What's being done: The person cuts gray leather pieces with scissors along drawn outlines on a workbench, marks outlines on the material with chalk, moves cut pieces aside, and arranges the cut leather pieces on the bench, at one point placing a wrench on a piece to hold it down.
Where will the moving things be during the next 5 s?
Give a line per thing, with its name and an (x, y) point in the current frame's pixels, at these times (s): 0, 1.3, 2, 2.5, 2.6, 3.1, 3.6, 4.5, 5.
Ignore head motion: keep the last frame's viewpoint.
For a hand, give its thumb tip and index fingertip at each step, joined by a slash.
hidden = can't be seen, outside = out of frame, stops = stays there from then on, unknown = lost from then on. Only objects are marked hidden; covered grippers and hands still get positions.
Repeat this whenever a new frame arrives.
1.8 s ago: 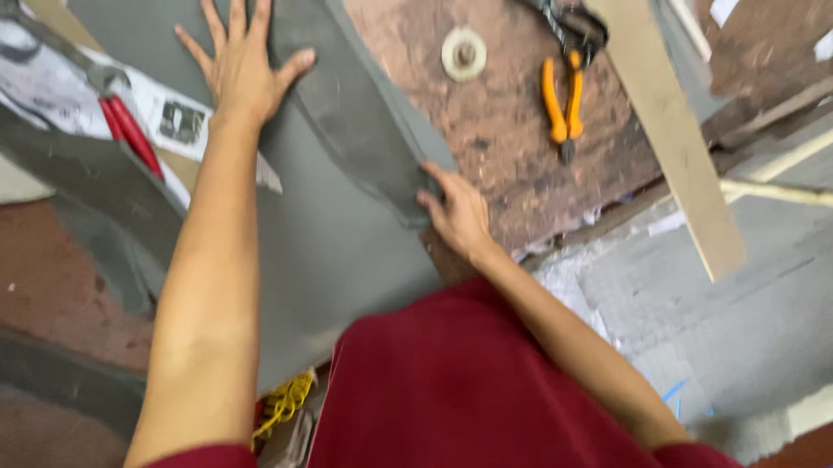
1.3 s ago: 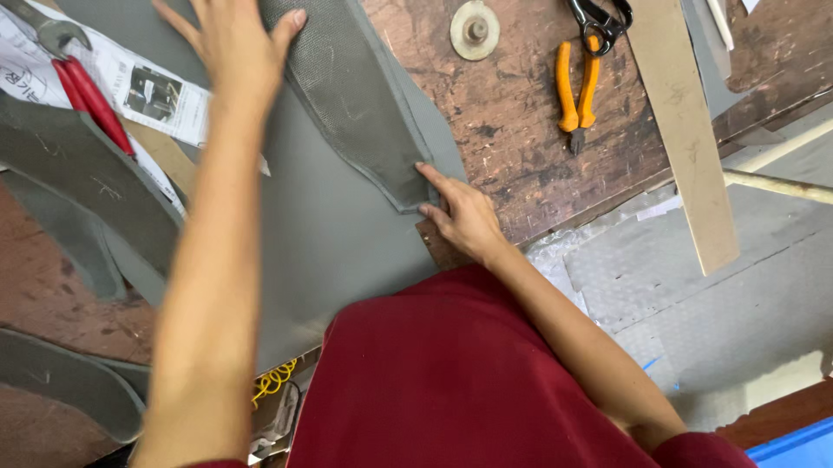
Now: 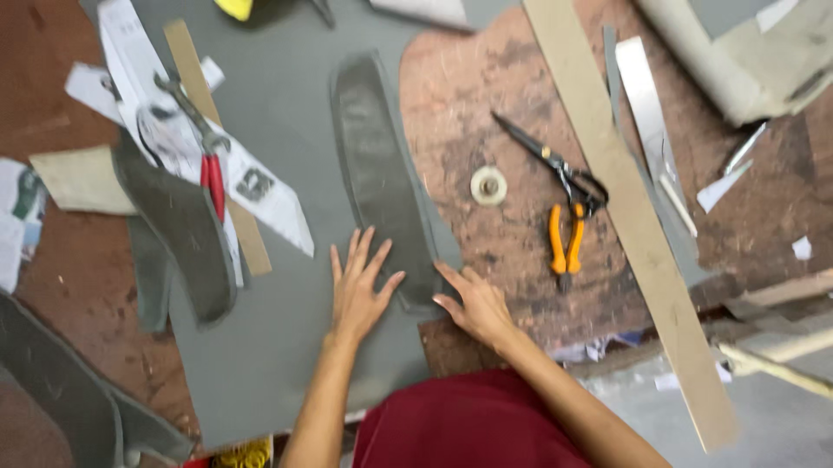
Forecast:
round white metal weight: (488, 186) (375, 70) (363, 80) stops
orange-handled pliers: (565, 247) (565, 247) (565, 247) (565, 247) (565, 247) (565, 247) (565, 247) (427, 260) (421, 266)
left hand: (403, 275)/(389, 236) (388, 125)/(357, 83) (375, 124)/(357, 98) (402, 201)/(391, 179) (414, 247)/(404, 214) (423, 312)/(412, 255) (423, 308)/(412, 250) (423, 306)/(402, 246) (419, 312)/(401, 248)
right hand: (438, 297)/(439, 258) (382, 84)/(379, 66) (401, 159)/(402, 119) (444, 299)/(447, 251) (443, 299)/(446, 250) (439, 312)/(439, 259) (493, 273)/(507, 250) (419, 285)/(448, 270) (451, 292)/(457, 271)

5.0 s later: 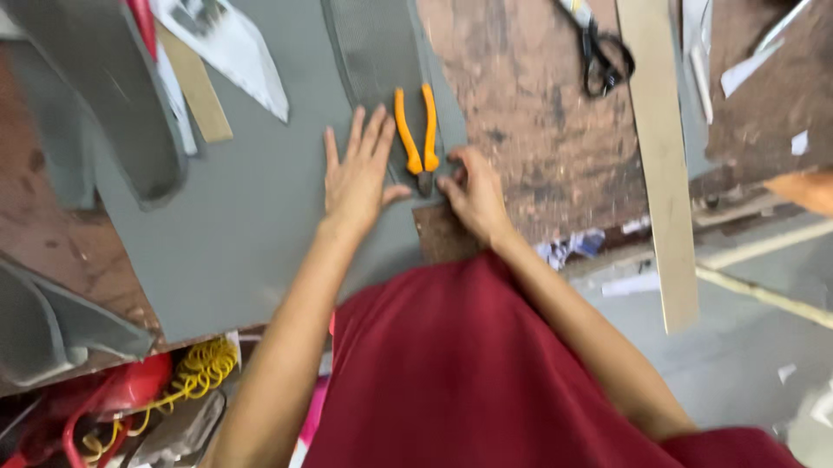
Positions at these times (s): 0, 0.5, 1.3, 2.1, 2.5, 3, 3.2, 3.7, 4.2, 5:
pile of paper patterns, leather pieces and red tool: (130, 78) (130, 78) (130, 78) (127, 14) outside outside stops
left hand: (406, 199)/(388, 122) (406, 251)/(400, 216) (299, 284)/(288, 268) outside outside (145, 94)/(131, 44) (241, 176)/(244, 135) (259, 115)/(244, 74) outside outside
right hand: (442, 178)/(451, 154) (442, 186)/(454, 173) (374, 240)/(364, 227) (317, 201)/(305, 173) (317, 200)/(308, 172) (314, 203)/(306, 174) (312, 206)/(304, 177) (442, 168)/(449, 150) (415, 78)/(407, 43) outside

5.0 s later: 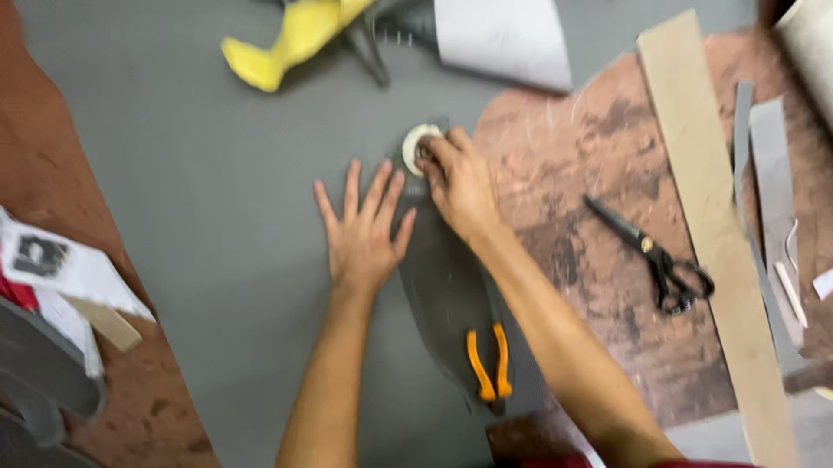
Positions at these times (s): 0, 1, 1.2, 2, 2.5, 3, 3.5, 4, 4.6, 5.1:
round white metal weight: (422, 149) (428, 166) (428, 166) (428, 166) (428, 166) (425, 153) (427, 156) (427, 156) hidden hidden
left hand: (411, 211)/(398, 171) (403, 207)/(385, 168) (403, 206)/(398, 172) (399, 204)/(388, 168) (402, 205)/(396, 169) (403, 204)/(397, 169) (387, 210)/(376, 181) (371, 192)/(357, 158) (443, 355)/(412, 308) (456, 389)/(416, 317)
right hand: (422, 163)/(420, 142) (446, 126)/(449, 114) (442, 122)/(449, 111) (445, 117)/(452, 108) (447, 187)/(453, 133) (425, 163)/(425, 136) (481, 279)/(484, 240) (488, 378)/(494, 335) (493, 365)/(499, 325) (490, 383)/(498, 339)

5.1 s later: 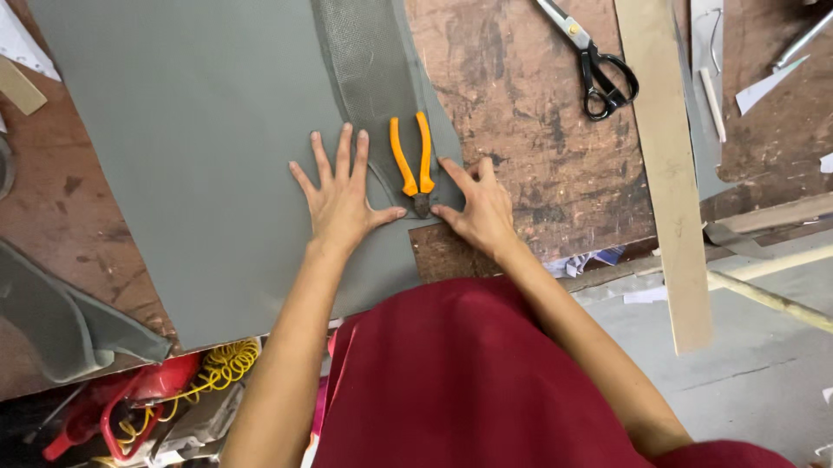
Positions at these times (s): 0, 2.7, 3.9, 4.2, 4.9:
left hand: (402, 220)/(360, 133) (424, 194)/(400, 166) (412, 230)/(390, 203) (408, 278)/(394, 254) (417, 238)/(403, 194)
right hand: (436, 211)/(444, 159) (360, 126)/(349, 97) (469, 126)/(455, 97) (454, 142)/(441, 127) (475, 135)/(461, 113)

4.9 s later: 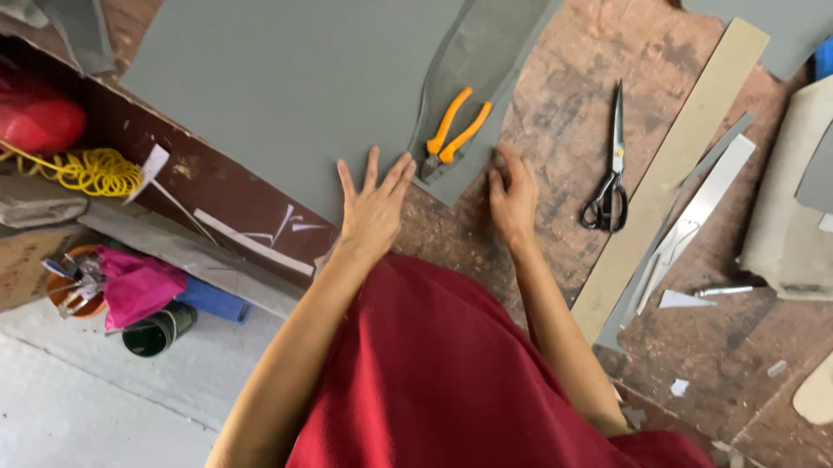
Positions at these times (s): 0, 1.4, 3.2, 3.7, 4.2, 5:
orange-handled pliers: (454, 131) (490, 61) (474, 81) stops
steel open-ended wrench: hidden hidden hidden hidden outside (425, 124)
left hand: (386, 204)/(409, 161) (381, 206)/(405, 161) outside unknown
right hand: (495, 172)/(500, 148) (456, 80)/(480, 82) (421, 186)/(444, 148) (424, 192)/(443, 146) (412, 188)/(445, 151) (439, 167)/(453, 150)

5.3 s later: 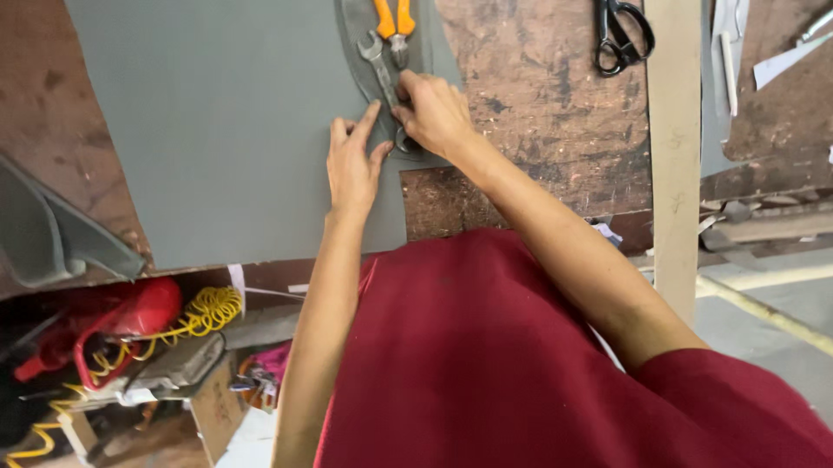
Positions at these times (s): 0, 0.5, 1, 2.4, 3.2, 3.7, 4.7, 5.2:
left hand: (389, 146)/(375, 106) (394, 149)/(376, 99) (395, 149)/(377, 99) (395, 150)/(377, 100) (395, 144)/(377, 93) (567, 290)/(586, 238) (561, 270)/(596, 217) (511, 220)/(536, 174)
right hand: (395, 111)/(406, 97) (411, 121)/(416, 112) (435, 103)/(436, 91) (433, 123)/(431, 93) (434, 122)/(432, 93) (433, 123)/(431, 91) (434, 124)/(431, 94) (438, 126)/(436, 97)

